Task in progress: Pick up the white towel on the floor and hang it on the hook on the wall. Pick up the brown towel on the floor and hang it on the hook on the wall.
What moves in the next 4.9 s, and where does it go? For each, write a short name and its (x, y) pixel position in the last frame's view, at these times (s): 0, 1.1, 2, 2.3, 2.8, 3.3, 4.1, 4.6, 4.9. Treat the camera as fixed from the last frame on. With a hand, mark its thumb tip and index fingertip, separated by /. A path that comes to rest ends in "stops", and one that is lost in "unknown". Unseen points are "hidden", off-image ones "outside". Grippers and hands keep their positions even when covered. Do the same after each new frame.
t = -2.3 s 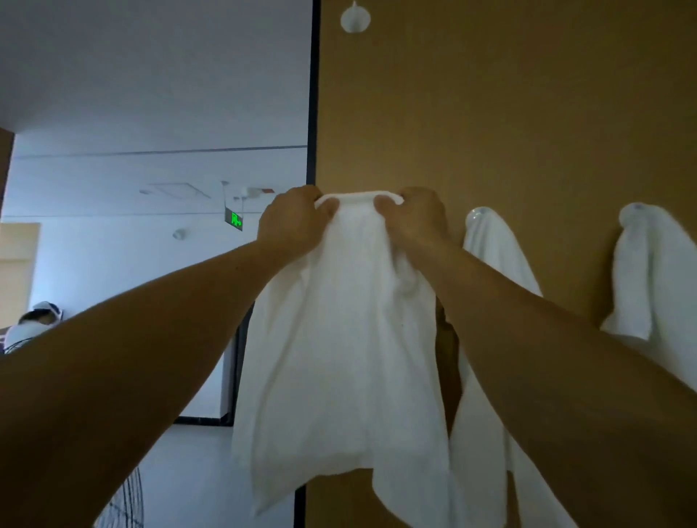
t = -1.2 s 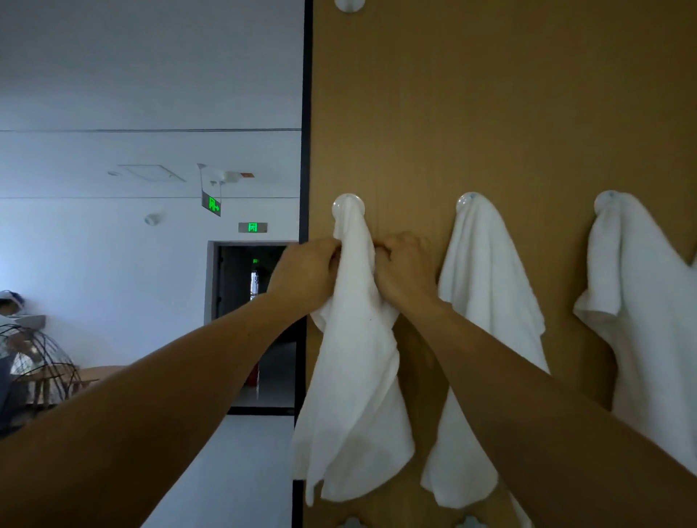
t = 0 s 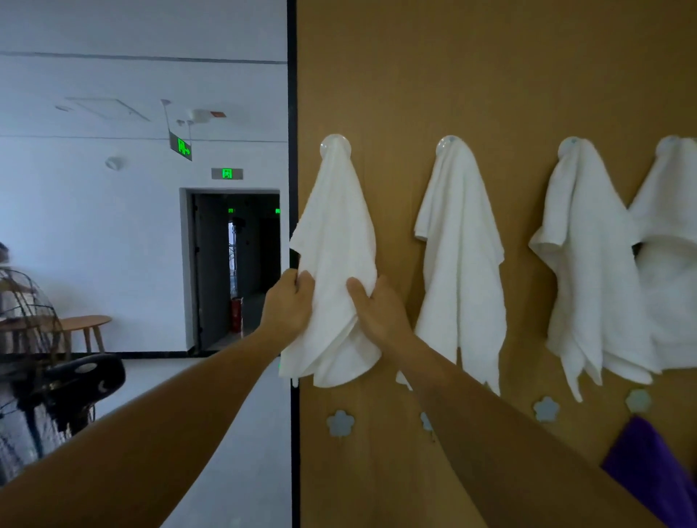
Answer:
white towel: (334, 272) hidden hidden hidden hidden hidden hidden (342, 304) (342, 304)
left hand: (304, 271)/(304, 292) outside unknown
right hand: (352, 276)/(358, 280) outside unknown

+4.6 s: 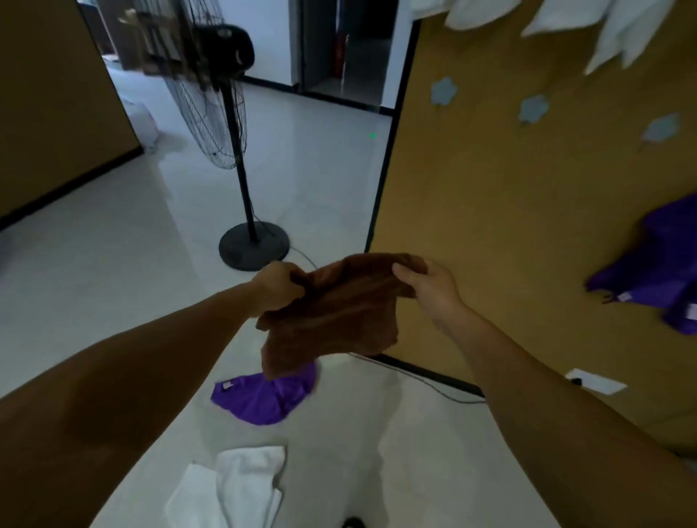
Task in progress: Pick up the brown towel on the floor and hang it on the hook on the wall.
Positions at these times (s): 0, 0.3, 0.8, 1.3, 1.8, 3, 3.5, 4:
brown towel: (335, 310) (386, 303) (476, 364) (585, 349) (578, 362) (500, 365) (498, 366) (607, 308)
left hand: (298, 291)/(310, 285) (285, 270)/(286, 274) (378, 222)/(377, 218) (463, 247)/(464, 244) (487, 233)/(491, 237) (463, 298)/(437, 290) (415, 285)/(421, 292) (515, 185)/(560, 151)
right hand: (392, 267)/(391, 266) (473, 258)/(468, 261) (662, 303)/(652, 313) outside outside outside (691, 363)/outside outside

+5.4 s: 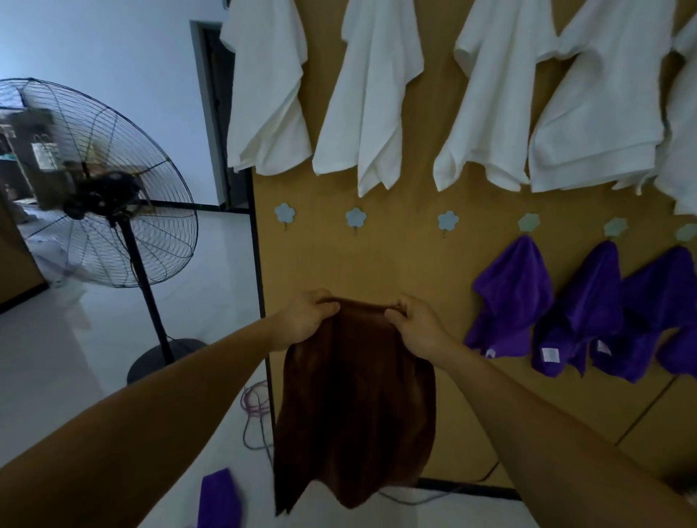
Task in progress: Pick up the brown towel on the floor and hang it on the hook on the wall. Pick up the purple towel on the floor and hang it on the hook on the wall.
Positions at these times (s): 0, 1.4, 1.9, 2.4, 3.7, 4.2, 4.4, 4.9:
brown towel: (355, 397) (349, 290) (349, 289) (352, 286) hidden hidden hidden hidden
purple towel: (219, 501) (219, 501) (219, 501) (219, 501) (219, 501) outside outside (151, 462)
left hand: (339, 301)/(341, 310) (348, 245)/(345, 256) (345, 262)/(350, 264) (345, 305)/(333, 287) outside outside outside (132, 474)/(140, 475)
right hand: (387, 308)/(383, 317) (360, 242)/(362, 249) (353, 260)/(356, 272) (350, 311)/(371, 298) outside/(209, 523) outside outside (159, 449)/(161, 449)

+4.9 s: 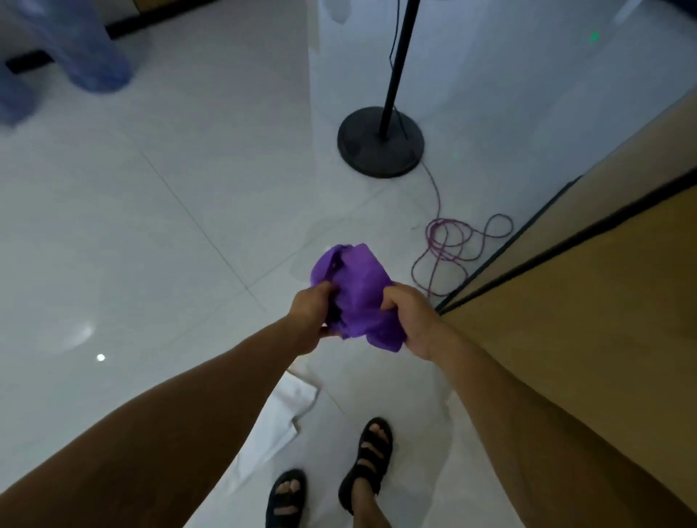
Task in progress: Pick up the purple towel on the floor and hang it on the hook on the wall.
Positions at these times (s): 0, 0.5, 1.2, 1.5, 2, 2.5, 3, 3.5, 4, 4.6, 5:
purple towel: (357, 294) (592, 421) hidden hidden hidden hidden hidden hidden hidden hidden hidden
left hand: (334, 291)/(341, 298) outside/(632, 152) unknown
right hand: (381, 305)/(384, 308) outside unknown

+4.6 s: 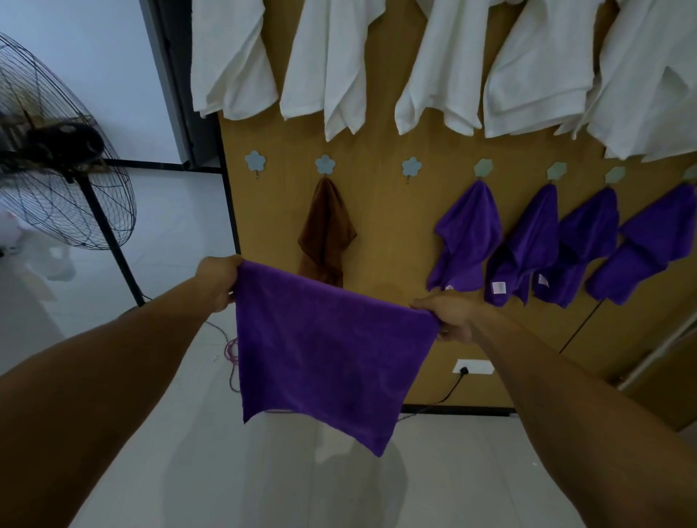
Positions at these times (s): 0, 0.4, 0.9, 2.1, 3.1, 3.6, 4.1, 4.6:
purple towel: (327, 351) (321, 341) (334, 339) (345, 320) (392, 357) (397, 282) (400, 237) (403, 238)
left hand: (244, 262)/(245, 267) (230, 266)/(229, 274) (265, 271)/(263, 275) (263, 251)/(285, 246) (377, 259)/(382, 265) (406, 227)/(400, 237) (397, 176)/(394, 188) (397, 184)/(396, 195)
right hand: (408, 304)/(419, 311) (399, 315)/(401, 303) (430, 291)/(429, 287) (427, 266)/(434, 267) (432, 262)/(432, 278) (430, 226)/(423, 229) (416, 182)/(425, 190) (416, 183)/(422, 196)

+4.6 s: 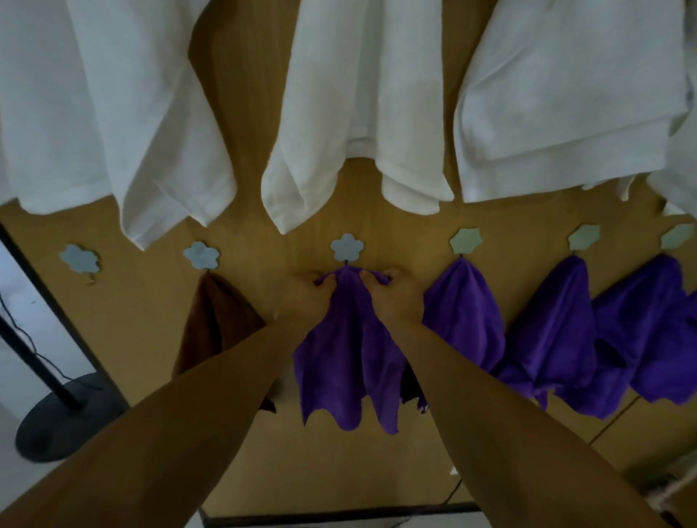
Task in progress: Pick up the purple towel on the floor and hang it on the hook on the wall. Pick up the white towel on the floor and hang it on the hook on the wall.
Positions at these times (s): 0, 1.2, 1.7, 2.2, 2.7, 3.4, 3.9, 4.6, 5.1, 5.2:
left hand: (331, 271)/(331, 288) (277, 451)/(272, 446) outside outside outside outside outside outside outside outside
right hand: (362, 268)/(373, 287) (345, 448)/(347, 439) outside outside outside outside outside outside outside outside

